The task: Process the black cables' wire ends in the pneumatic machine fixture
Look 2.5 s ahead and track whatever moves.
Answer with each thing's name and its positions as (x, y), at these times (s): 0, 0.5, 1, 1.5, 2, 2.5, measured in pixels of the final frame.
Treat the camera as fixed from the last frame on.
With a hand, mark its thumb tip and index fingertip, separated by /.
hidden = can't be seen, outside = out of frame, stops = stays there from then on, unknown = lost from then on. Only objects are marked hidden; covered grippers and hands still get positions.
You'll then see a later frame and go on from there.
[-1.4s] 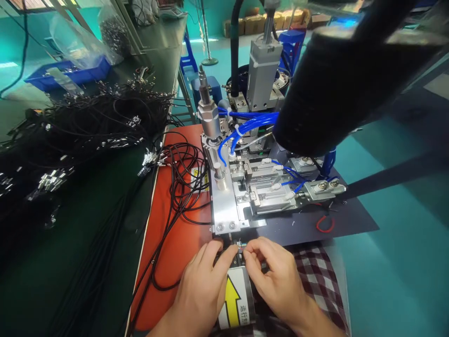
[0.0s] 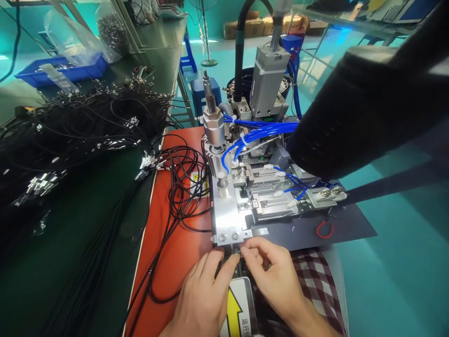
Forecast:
black cable with stripped wire ends: (151, 286) (157, 284) (165, 278) (168, 283) (155, 295) (145, 295)
left hand: (219, 275)/(237, 255) (219, 274)/(237, 256) (219, 275)/(238, 254) (220, 272)/(235, 257) (214, 276)/(234, 257) (203, 291)/(209, 259)

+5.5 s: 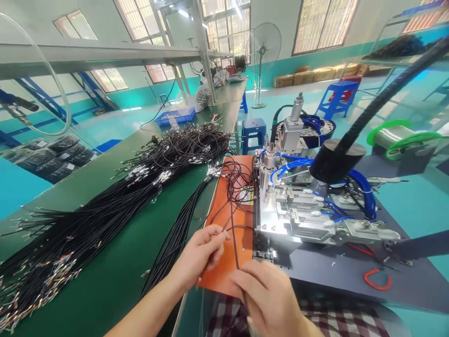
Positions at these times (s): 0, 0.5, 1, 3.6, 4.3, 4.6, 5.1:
black cable with stripped wire ends: (234, 239) (234, 239) (234, 239) hidden (234, 225) (234, 226) (230, 230)
black cable with stripped wire ends: (217, 217) (211, 215) (215, 232) stops
small bundle of black cables: (180, 229) (180, 229) (180, 229) (192, 205) (192, 215) stops
left hand: (230, 230)/(226, 241) (202, 222)/(206, 222) (267, 300)/(268, 308) (194, 208)/(197, 202) (285, 274)/(285, 278) (286, 270)/(287, 268) (283, 278)/(275, 281)

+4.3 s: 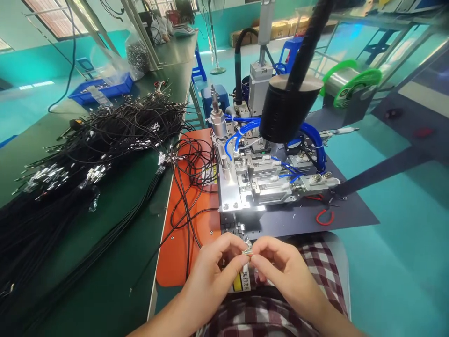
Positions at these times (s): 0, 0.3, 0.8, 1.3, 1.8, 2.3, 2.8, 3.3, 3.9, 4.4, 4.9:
left hand: (249, 255)/(251, 257) (249, 252)/(251, 247) (248, 259)/(240, 264) (245, 260)/(246, 263) (245, 252)/(243, 256) (242, 244)/(239, 246) (239, 244)/(235, 257) (241, 248)/(239, 258) (248, 262)/(241, 269) (244, 253)/(241, 263) (243, 251)/(240, 258)
right hand: (250, 254)/(252, 260) (248, 248)/(251, 257) (257, 248)/(255, 250) (253, 258)/(247, 263) (251, 252)/(253, 256) (242, 254)/(244, 267) (236, 256)/(239, 269) (241, 252)/(247, 260) (246, 256)/(252, 264) (247, 256)/(249, 261) (244, 255)/(248, 262)

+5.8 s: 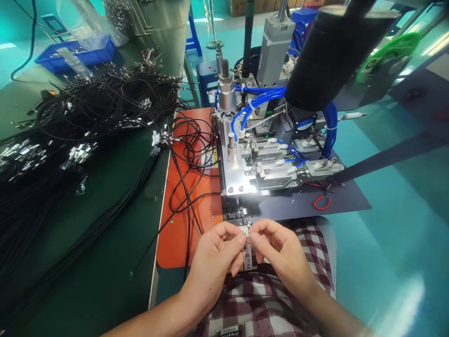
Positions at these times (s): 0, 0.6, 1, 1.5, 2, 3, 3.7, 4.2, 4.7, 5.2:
black cable with stripped wire ends: (192, 209) (191, 209) (190, 209) (190, 208) (196, 201) (195, 201) (195, 201) (194, 201) (192, 199) (193, 197)
left hand: (246, 231)/(243, 241) (254, 240)/(249, 247) (250, 235)/(245, 245) (248, 236)/(250, 241) (236, 217)/(246, 218) (234, 220)/(241, 216) (234, 221)/(240, 215) (231, 220)/(241, 216) stops
right hand: (249, 234)/(250, 239) (250, 234)/(255, 246) (252, 230)/(252, 239) (250, 231)/(256, 243) (249, 209)/(255, 218) (247, 207)/(251, 214) (247, 208)/(251, 216) (246, 205)/(250, 216) (247, 206)/(250, 214) (245, 206)/(251, 218)

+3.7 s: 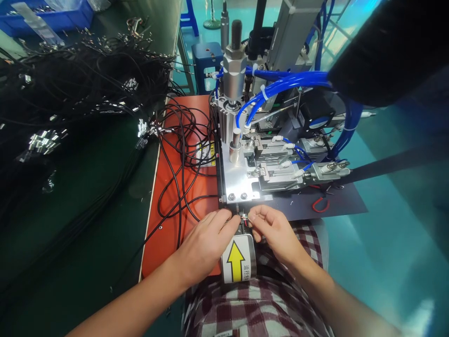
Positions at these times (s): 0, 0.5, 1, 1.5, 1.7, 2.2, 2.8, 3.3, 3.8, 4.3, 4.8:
left hand: (233, 230)/(239, 222) (229, 228)/(240, 223) (231, 227)/(239, 221) (228, 226)/(239, 219) (228, 227)/(237, 219) (227, 226)/(235, 220) (225, 225)/(236, 220) (223, 226)/(236, 220) stops

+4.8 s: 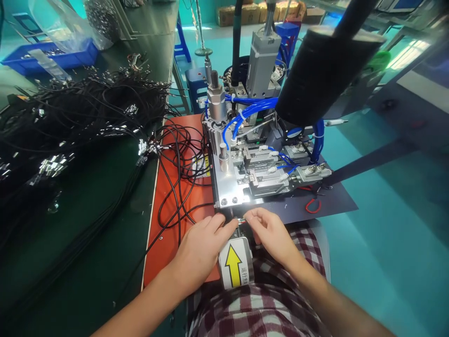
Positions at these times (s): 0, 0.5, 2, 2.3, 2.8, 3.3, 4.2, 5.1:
left hand: (219, 234)/(235, 224) (217, 243)/(236, 223) (211, 247)/(228, 228) (222, 236)/(236, 224) (221, 239)/(235, 225) (205, 247)/(225, 224) (194, 254)/(206, 229) (198, 224)/(207, 202)
right hand: (245, 216)/(244, 224) (244, 221)/(244, 225) (240, 217)/(243, 226) (242, 217)/(244, 225) (241, 217)/(244, 227) (242, 218)/(245, 227) (261, 220)/(256, 230) (269, 232)/(264, 240)

